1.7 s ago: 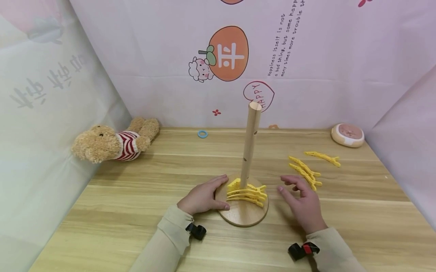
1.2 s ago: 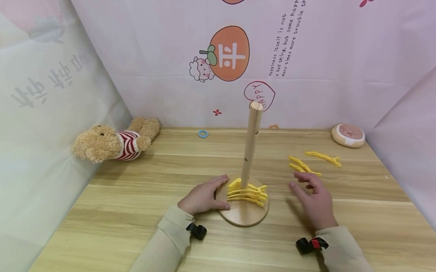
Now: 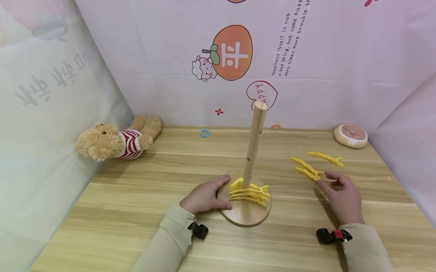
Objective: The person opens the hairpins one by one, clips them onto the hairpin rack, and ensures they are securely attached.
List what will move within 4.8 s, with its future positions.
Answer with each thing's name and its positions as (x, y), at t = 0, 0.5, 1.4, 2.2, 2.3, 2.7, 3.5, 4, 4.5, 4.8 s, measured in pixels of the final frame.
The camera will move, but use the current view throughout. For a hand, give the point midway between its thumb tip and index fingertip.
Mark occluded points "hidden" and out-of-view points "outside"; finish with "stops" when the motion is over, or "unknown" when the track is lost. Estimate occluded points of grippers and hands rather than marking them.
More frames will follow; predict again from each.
yellow hair clip: (310, 175) (312, 177) (301, 174) (286, 176) (285, 176) (275, 182) (270, 183) (263, 185) (259, 184) (258, 183)
right hand: (325, 177) (326, 185) (316, 181) (304, 185) (303, 186) (293, 191) (289, 192) (283, 193) (279, 191) (278, 189)

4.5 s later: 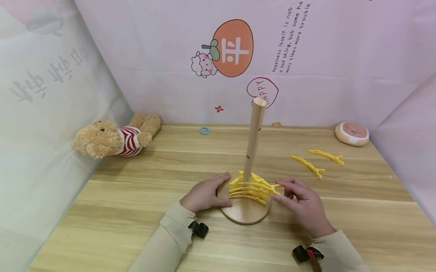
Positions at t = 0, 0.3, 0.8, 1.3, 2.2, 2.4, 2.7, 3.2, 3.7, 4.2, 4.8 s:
yellow hair clip: (308, 164) (308, 164) (308, 164) (308, 164) (308, 164) (308, 164) (308, 164) (308, 164) (309, 165) (310, 164) (298, 157)
right hand: (279, 189) (278, 187) (274, 189) (272, 188) (281, 184) (289, 181) (301, 175) (320, 171) (327, 171) (324, 173) (314, 169)

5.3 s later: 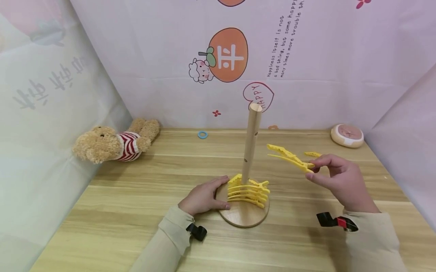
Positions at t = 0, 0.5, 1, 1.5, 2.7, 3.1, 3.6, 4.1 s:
yellow hair clip: (290, 157) (279, 165) (268, 173) (260, 176) (251, 178) stops
right hand: (312, 171) (302, 177) (290, 184) (281, 187) (270, 190) (271, 188) (270, 188) (270, 184)

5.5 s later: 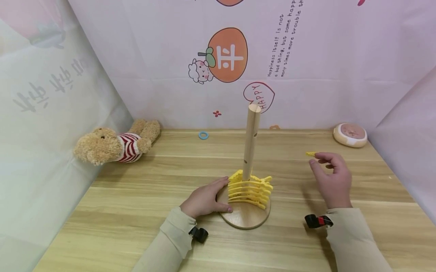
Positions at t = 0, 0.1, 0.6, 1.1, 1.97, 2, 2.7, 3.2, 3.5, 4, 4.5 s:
yellow hair clip: (313, 154) (313, 154) (313, 154) (313, 154) (316, 159) (316, 159) (334, 139) hidden hidden (295, 138) (283, 148)
right hand: (317, 158) (320, 158) (339, 162) (344, 158) (335, 163) (336, 163) (351, 148) (343, 142) (335, 146) (321, 152) (311, 160)

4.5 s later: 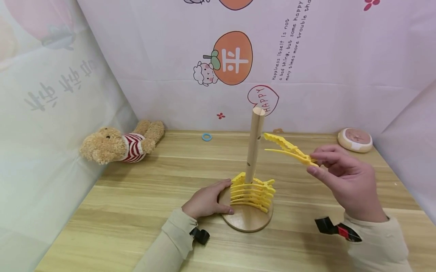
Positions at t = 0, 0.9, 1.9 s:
yellow hair clip: (290, 150) (262, 169) (254, 175)
right hand: (315, 164) (285, 181) (272, 184)

